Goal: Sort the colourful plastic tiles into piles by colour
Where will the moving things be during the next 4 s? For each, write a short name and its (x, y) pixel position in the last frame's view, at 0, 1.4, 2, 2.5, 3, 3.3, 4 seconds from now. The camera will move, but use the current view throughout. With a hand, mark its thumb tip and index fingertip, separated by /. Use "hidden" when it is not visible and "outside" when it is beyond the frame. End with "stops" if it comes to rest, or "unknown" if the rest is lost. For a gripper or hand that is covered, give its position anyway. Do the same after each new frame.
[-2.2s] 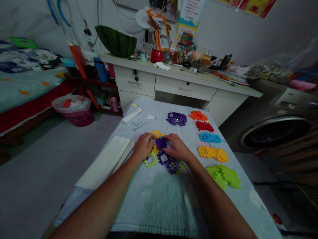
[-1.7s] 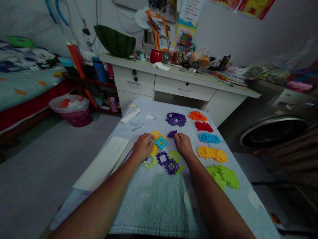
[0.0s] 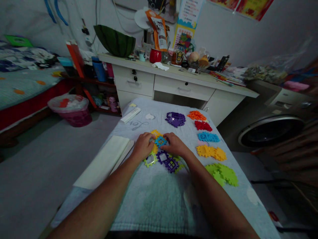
blue square tile: (161, 141) (214, 137) hidden hidden hidden hidden hidden
yellow square frame tile: (160, 138) (160, 138) (163, 142) (167, 135) (168, 134) (170, 135) (170, 135)
right hand: (161, 147)/(162, 138) (216, 134)/(217, 132) (167, 145)/(163, 138) (170, 137)/(166, 138) (171, 136)/(168, 136) (173, 136)/(170, 134) (171, 138)/(171, 132)

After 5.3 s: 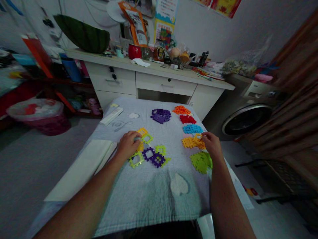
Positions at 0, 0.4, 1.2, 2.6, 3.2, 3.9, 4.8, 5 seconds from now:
green square lattice tile: (160, 151) (160, 151) (159, 149) (208, 150) (212, 158) hidden hidden hidden
purple square window tile: (158, 160) (158, 160) (158, 160) (158, 160) (158, 160) (158, 159) (163, 122) (162, 121)
right hand: (203, 137)/(201, 135) (201, 136)/(199, 133) (163, 149)/(158, 144) (213, 147)/(212, 145) (216, 153)/(214, 152) (154, 171)/(155, 153) (163, 121)/(165, 119) (163, 122)/(167, 120)

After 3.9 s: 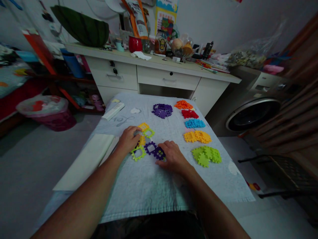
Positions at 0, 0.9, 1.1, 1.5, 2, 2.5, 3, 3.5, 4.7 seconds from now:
purple square window tile: (160, 153) (165, 117) (164, 116) (163, 114) (160, 114) stops
green square frame tile: (149, 133) (149, 133) (149, 133) (149, 133) (149, 133) (150, 134) (151, 136) (183, 138) hidden
yellow square lattice tile: (144, 127) (144, 127) (144, 127) (144, 127) (144, 127) (145, 127) (145, 132) stops
right hand: (156, 164)/(157, 147) (165, 116)/(167, 114) (165, 117)/(168, 115) (165, 117)/(167, 114) (151, 131)/(150, 129) (154, 132)/(153, 130) (154, 133)/(151, 134) (183, 136)/(178, 137) (164, 162)/(164, 152)

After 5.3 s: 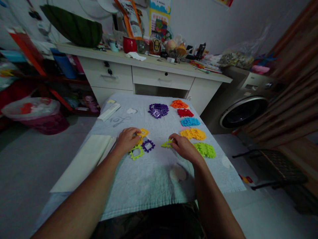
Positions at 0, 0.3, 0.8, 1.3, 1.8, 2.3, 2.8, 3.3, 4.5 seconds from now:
green triangle tile: (168, 144) (198, 139) (201, 147) hidden hidden hidden hidden hidden hidden
purple square frame tile: (148, 145) (148, 145) (148, 145) (148, 145) (149, 144) (157, 123) (163, 112) hidden hidden
left hand: (140, 136)/(141, 133) (139, 135)/(141, 133) (140, 135)/(141, 134) (139, 135)/(141, 133) (138, 135)/(141, 133) (138, 135)/(141, 132) (137, 135)/(140, 131) (132, 132)/(135, 125) (133, 132)/(135, 125)
right hand: (172, 143)/(169, 140) (201, 139)/(199, 136) (204, 145)/(203, 145) (161, 142)/(159, 138) (152, 149)/(147, 141) (158, 127)/(158, 121) (164, 115)/(166, 112) (145, 130)/(144, 124) (147, 137)/(148, 128)

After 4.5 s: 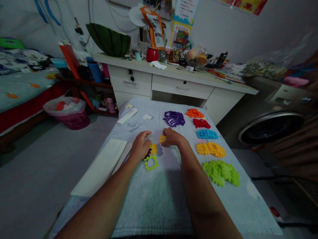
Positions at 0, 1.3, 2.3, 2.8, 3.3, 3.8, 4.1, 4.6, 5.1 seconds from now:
green square arch tile: (151, 163) (151, 163) (164, 150) (170, 156) (223, 165) (221, 169) hidden hidden hidden
solid yellow square tile: (153, 149) (153, 149) (153, 149) (153, 149) (153, 149) (153, 149) (153, 149) (159, 147) (171, 142)
purple triangle tile: (149, 153) (149, 153) (149, 157) (151, 153) (160, 150) stops
left hand: (149, 140)/(152, 133) (149, 134)/(152, 135) (148, 150)/(154, 142) (148, 155)/(156, 147) (158, 151)/(158, 147) (156, 149)/(157, 145) (155, 146)/(157, 143) (154, 150)/(158, 142) (155, 149)/(158, 145)
right hand: (162, 147)/(163, 136) (161, 163)/(158, 149) (163, 158)/(164, 145) (169, 162)/(171, 151) (222, 171)/(218, 158) (222, 173)/(219, 159) (186, 163)/(184, 152) (162, 148)/(155, 142) (172, 143)/(170, 139)

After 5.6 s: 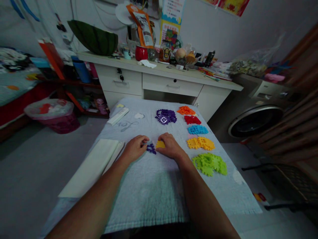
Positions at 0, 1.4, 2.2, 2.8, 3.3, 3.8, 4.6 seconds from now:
purple triangle tile: (151, 149) (151, 149) (153, 145) (170, 116) (169, 116) hidden hidden
right hand: (156, 150)/(158, 142) (185, 143)/(182, 134) (157, 149)/(152, 141) (170, 118)/(172, 113) (169, 122)/(169, 115) (161, 143)/(160, 138) (163, 150)/(161, 144)

